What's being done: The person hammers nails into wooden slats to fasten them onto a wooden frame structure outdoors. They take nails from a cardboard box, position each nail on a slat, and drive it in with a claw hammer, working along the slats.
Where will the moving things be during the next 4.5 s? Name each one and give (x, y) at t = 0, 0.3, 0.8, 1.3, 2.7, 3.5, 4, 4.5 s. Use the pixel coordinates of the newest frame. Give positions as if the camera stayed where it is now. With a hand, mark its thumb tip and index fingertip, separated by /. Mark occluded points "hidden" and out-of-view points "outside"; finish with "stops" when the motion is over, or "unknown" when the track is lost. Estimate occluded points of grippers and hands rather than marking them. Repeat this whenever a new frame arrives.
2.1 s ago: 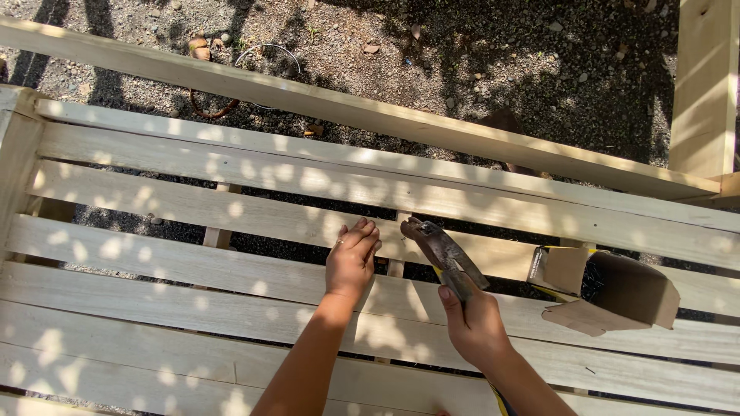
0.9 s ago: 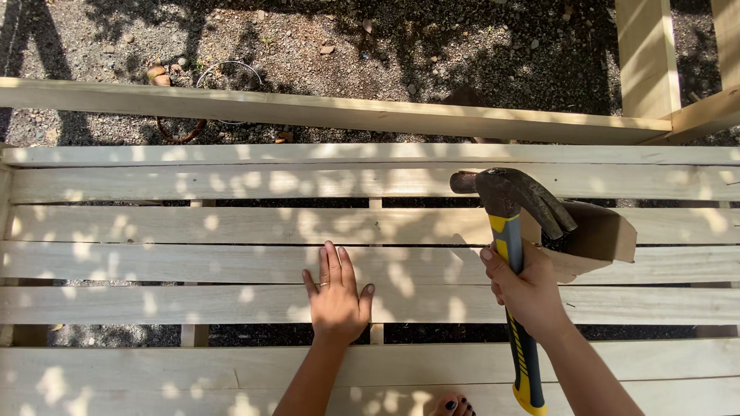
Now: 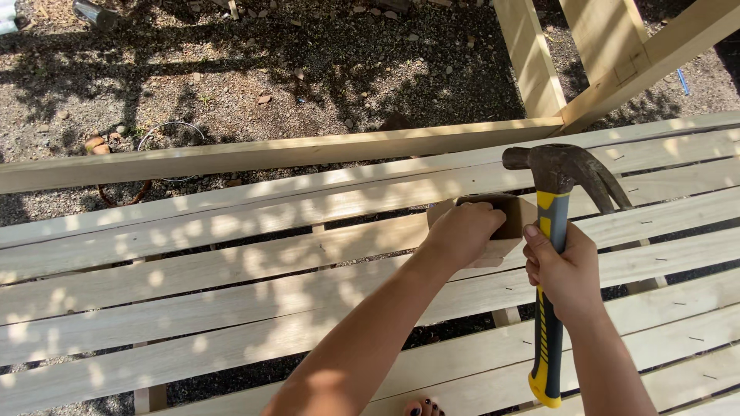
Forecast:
claw hammer with yellow and gray handle: (552, 248) (542, 251) (523, 252) (526, 249) (415, 288) (417, 288) (418, 286) (422, 299)
long pale wooden slat: (318, 334) (318, 334) (318, 334) (318, 334) (326, 316) (331, 330) (311, 316) (311, 316)
small steel nail: hidden hidden hidden hidden hidden hidden (322, 275) (337, 277)
left hand: (480, 239)/(488, 230) (473, 228)/(475, 226) (471, 235)/(470, 232) (495, 231)/(490, 232) (316, 328)/(315, 323) (309, 343)/(310, 336) (320, 281)/(320, 274) (336, 278)/(335, 278)
right hand: (528, 226)/(529, 239) (522, 228)/(524, 244) (504, 226)/(509, 243) (507, 227)/(512, 242) (384, 291)/(392, 286) (387, 287)/(393, 284) (388, 285)/(393, 283) (395, 298)/(402, 294)

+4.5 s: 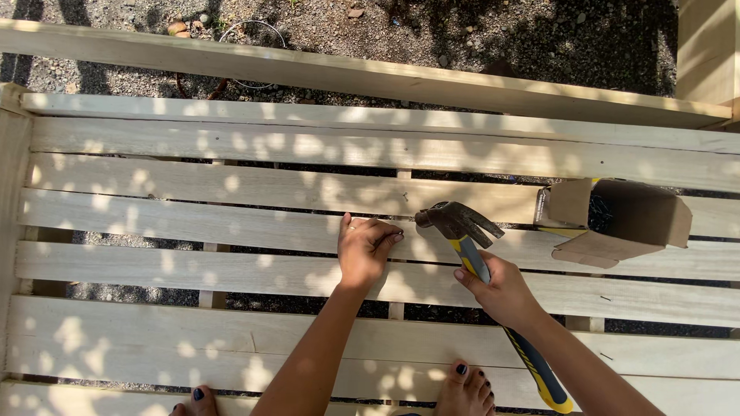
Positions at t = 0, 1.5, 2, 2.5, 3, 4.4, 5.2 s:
claw hammer with yellow and gray handle: (486, 281) (479, 295) (480, 293) (461, 285) (638, 265) (510, 309) (501, 326)
small steel nail: hidden hidden hidden hidden hidden (381, 273) (400, 280)
left hand: (399, 234)/(397, 234) (399, 243)/(400, 239) (370, 238)/(377, 223) (369, 234)/(375, 221) (565, 229)/(588, 221) (378, 273)/(378, 271) (402, 282)/(395, 282)
right hand: (456, 272)/(463, 269) (460, 285)/(460, 291) (460, 284)/(462, 297) (441, 272)/(448, 285) (663, 247)/(615, 259) (490, 293)/(493, 309) (468, 310)/(484, 323)

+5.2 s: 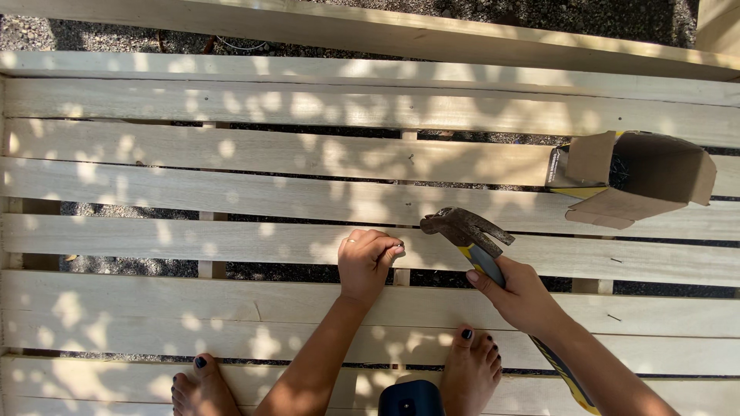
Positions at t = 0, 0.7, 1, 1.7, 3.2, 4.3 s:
claw hammer with yellow and gray handle: (503, 289) (498, 288) (480, 307) (499, 297) (674, 184) (579, 304)
open cardboard nail box: (632, 178) (632, 178) (632, 178) (632, 178) (632, 178) (560, 232)
left hand: (403, 247)/(396, 247) (410, 251)/(403, 249) (406, 252)/(402, 250) (366, 255)/(374, 240) (547, 195)/(570, 191) (521, 171)/(540, 142)
right hand: (470, 274)/(485, 287) (476, 280)/(479, 290) (468, 301)/(470, 304) (472, 290)/(475, 297) (649, 171)/(655, 167) (587, 260)/(594, 274)

